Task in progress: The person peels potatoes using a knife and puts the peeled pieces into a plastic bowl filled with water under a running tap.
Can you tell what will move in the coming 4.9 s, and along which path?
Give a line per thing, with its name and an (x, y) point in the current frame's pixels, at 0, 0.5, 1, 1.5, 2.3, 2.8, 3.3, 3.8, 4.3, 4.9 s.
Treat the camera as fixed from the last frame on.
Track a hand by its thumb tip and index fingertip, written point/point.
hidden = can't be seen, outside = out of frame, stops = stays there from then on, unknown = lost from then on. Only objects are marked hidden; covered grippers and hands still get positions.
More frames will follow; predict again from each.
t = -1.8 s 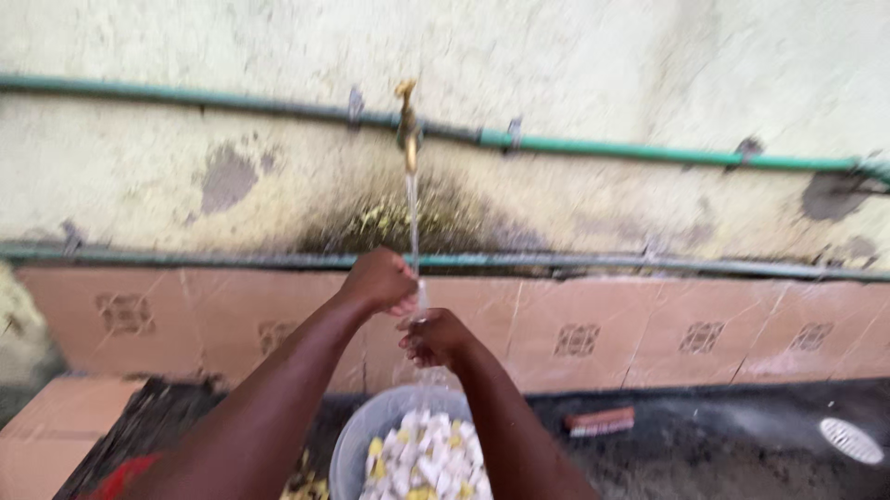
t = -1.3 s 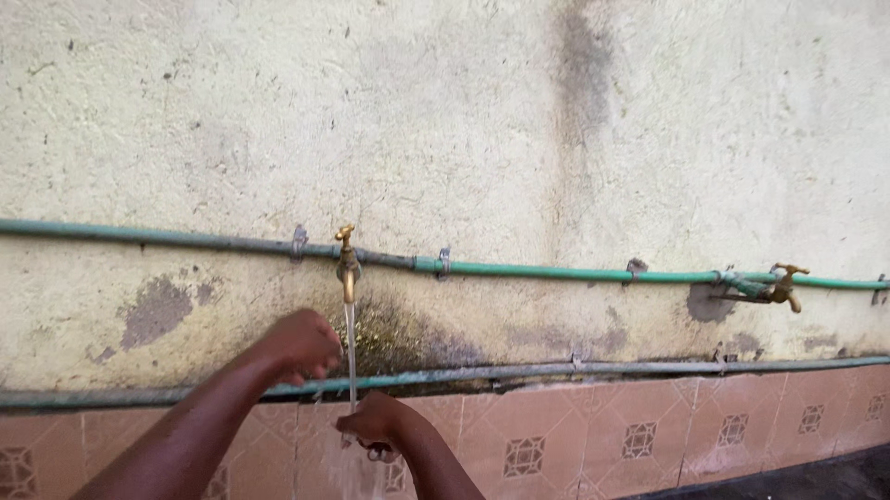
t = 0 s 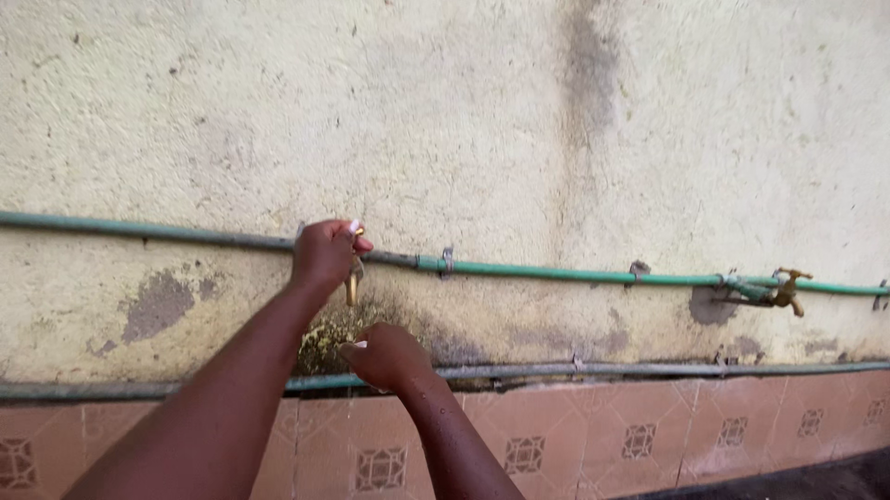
left hand: (345, 229)/(357, 233) (342, 258)/(330, 245) outside outside outside outside outside outside outside outside
right hand: (342, 351)/(361, 370) (374, 467)/(369, 473) outside outside outside outside outside outside outside outside

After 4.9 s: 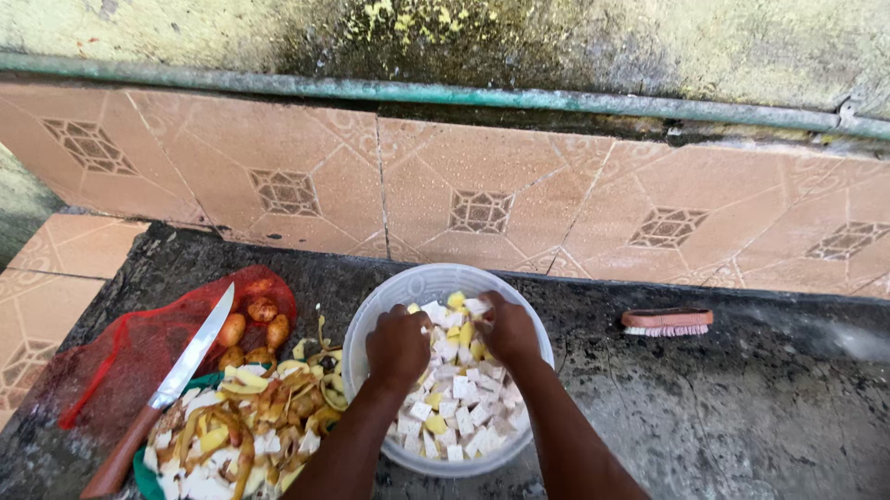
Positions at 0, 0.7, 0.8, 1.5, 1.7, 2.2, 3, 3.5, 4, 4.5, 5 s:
knife with brown handle: (164, 394) (164, 394) (164, 394) (202, 371) (200, 379) (173, 367) (395, 346) (449, 331) (448, 332) (451, 342) (414, 333)
yellow peeled potato piece: hidden (466, 328) (462, 311) (258, 359) (228, 375) (229, 363) (376, 349) (461, 341) (456, 346) (443, 346) (466, 337)
heap of diced white and yellow potato: (452, 378) (456, 389) (454, 398) stops
left hand: (424, 337)/(428, 322) (469, 353)/(458, 333) (469, 314)/(466, 305) (174, 398)/(173, 388) (172, 404)/(170, 398) (175, 379)/(151, 368) (433, 373)/(413, 363) (496, 357)/(463, 347) (497, 358)/(456, 356) (477, 347)/(456, 388) (429, 330)/(421, 360)
right hand: (475, 330)/(480, 304) (495, 335)/(491, 315) (483, 321)/(482, 311) (262, 370)/(260, 348) (231, 381)/(241, 365) (241, 361)/(243, 354) (442, 336)/(429, 363) (477, 318)/(443, 336) (480, 324)/(444, 342) (479, 334)/(452, 341) (486, 336)/(462, 335)

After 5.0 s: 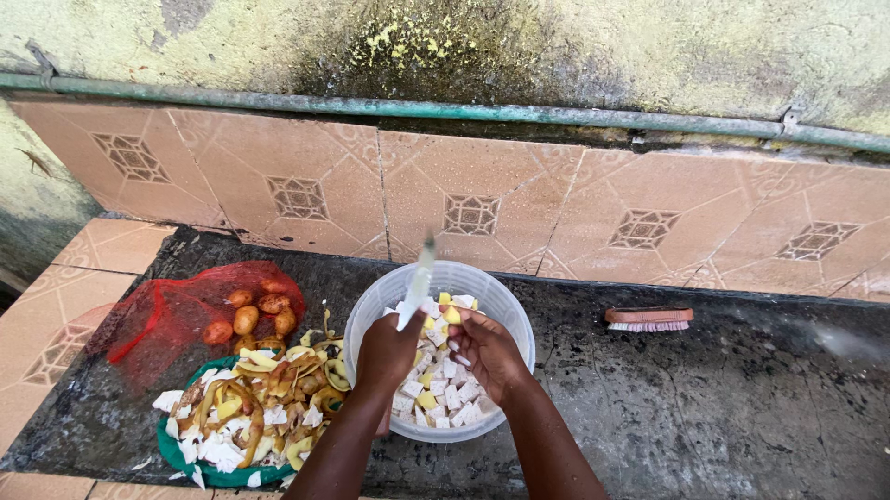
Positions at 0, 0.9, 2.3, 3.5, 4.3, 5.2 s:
knife with brown handle: (407, 314) (436, 310) (339, 321) (394, 297) stops
heap of diced white and yellow potato: (441, 372) (441, 372) (441, 372) (432, 354) (440, 362) (445, 369)
left hand: (419, 308)/(413, 337) (469, 328)/(428, 339) (339, 344)/(334, 325) (410, 360)/(402, 349) (402, 312)/(416, 322) (443, 322)/(434, 310)
right hand: (469, 314)/(448, 314) (452, 327)/(440, 323) (409, 361)/(407, 343) (445, 334)/(492, 333) (479, 302)/(455, 324) (465, 291)/(460, 302)

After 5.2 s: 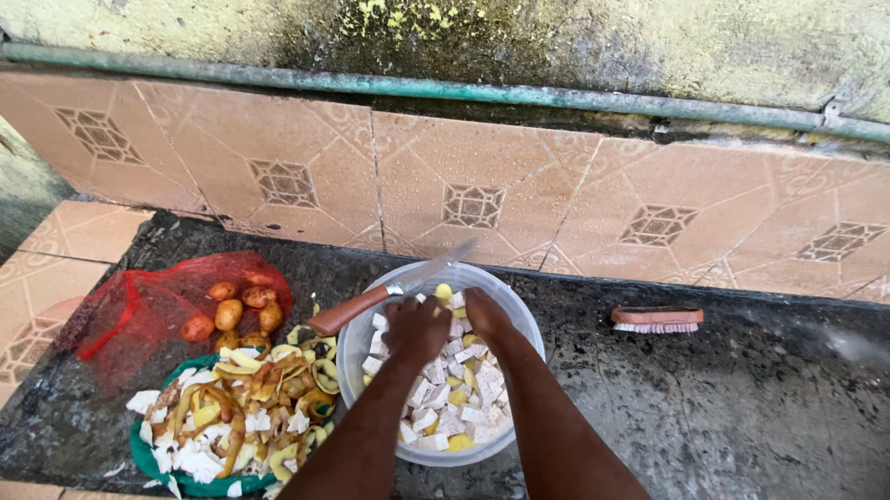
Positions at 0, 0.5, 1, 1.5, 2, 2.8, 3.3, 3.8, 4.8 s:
knife with brown handle: (394, 287) (394, 287) (394, 287) (394, 287) (394, 287) (394, 287) (394, 287) (394, 287) (405, 326)
heap of diced white and yellow potato: (445, 375) (448, 378) (447, 386) (464, 374) (461, 372) (454, 387) (447, 389) (448, 395) (385, 486)
left hand: (444, 322)/(434, 309) (410, 321)/(411, 347) (454, 313)/(433, 308) (439, 296)/(447, 317) (473, 450)/(474, 382) (422, 377)/(421, 374) (420, 358)/(414, 348) (425, 367)/(417, 347) (407, 351)/(384, 337)
right hand: (467, 289)/(461, 300) (483, 308)/(477, 334) (461, 319)/(466, 321) (475, 302)/(459, 309) (492, 322)/(481, 327) (481, 349)/(469, 325) (464, 337)/(458, 341) (441, 349)/(441, 341) (442, 360)/(477, 316)

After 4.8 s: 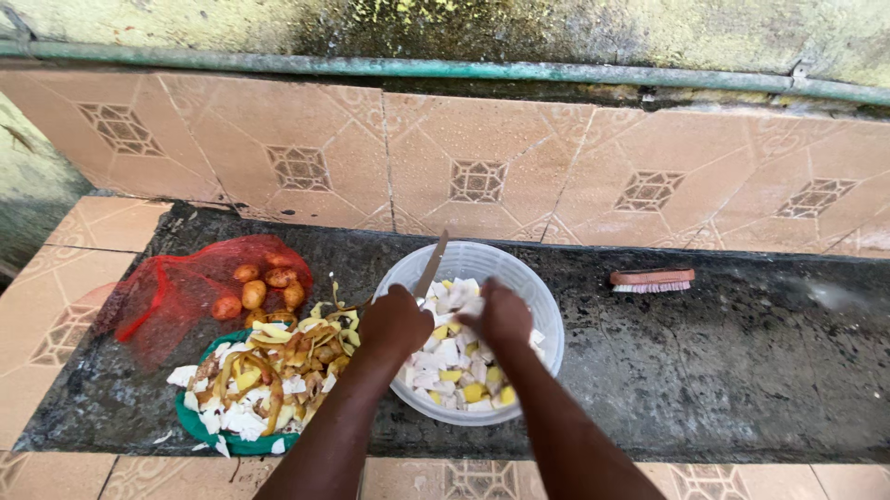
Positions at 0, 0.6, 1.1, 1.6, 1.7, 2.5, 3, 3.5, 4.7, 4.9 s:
knife with brown handle: (420, 292) (419, 335) (432, 301) (408, 291) (405, 284) (455, 272) (463, 151) (450, 173) (478, 338) (465, 331)
translucent plastic bowl: (469, 333) (458, 309) (463, 307) (464, 328) stops
left hand: (423, 314)/(400, 304) (445, 315)/(442, 316) (438, 307)/(423, 308) (420, 300)/(420, 298) (415, 302)/(414, 299) (416, 119)/(399, 128) outside outside (454, 248)/(456, 256) (451, 245)/(451, 252)
right hand: (454, 325)/(483, 284) (495, 339)/(473, 322) (475, 354)/(464, 340) (453, 316)/(451, 305) (444, 333)/(436, 324) (451, 241)/(431, 254) (435, 117)/(430, 142) (438, 144)/(430, 168) (467, 306)/(461, 316) (458, 315)/(455, 318)

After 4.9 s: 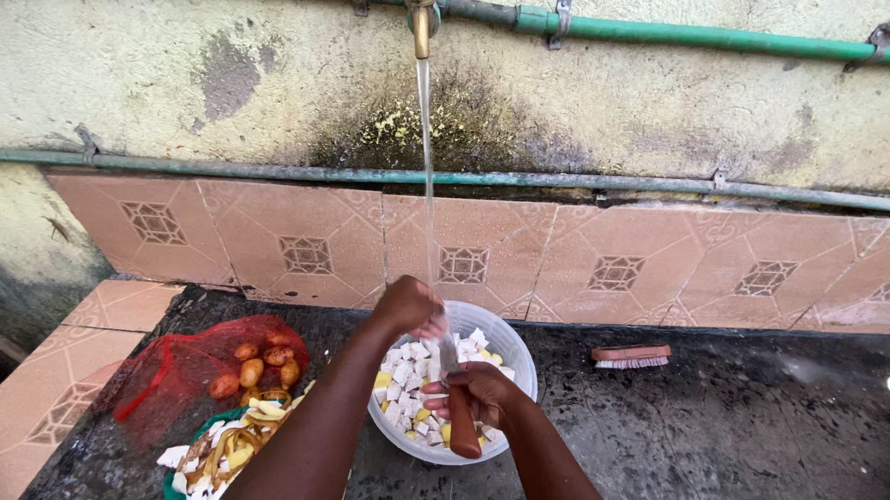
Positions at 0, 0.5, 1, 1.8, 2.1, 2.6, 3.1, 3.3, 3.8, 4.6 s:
knife with brown handle: (455, 386) (461, 386) (458, 393) (467, 388) (461, 398) (453, 396) (477, 384) (455, 391) (447, 389) (483, 314)
left hand: (441, 307)/(442, 313) (444, 306)/(442, 312) (442, 312)/(441, 319) (443, 318)/(443, 325) (440, 324)/(443, 331) (444, 348)/(445, 359) (443, 339)/(442, 346) (446, 323)/(447, 330) (447, 321)/(446, 329) (442, 325)/(438, 331)
right hand: (448, 371)/(446, 374) (448, 368)/(441, 373) (461, 356)/(443, 370) (454, 365)/(444, 370) (450, 366)/(436, 383) (458, 346)/(436, 382) (478, 364)/(447, 383) (457, 362)/(446, 378) (439, 374)/(434, 372) (468, 321)/(471, 302)

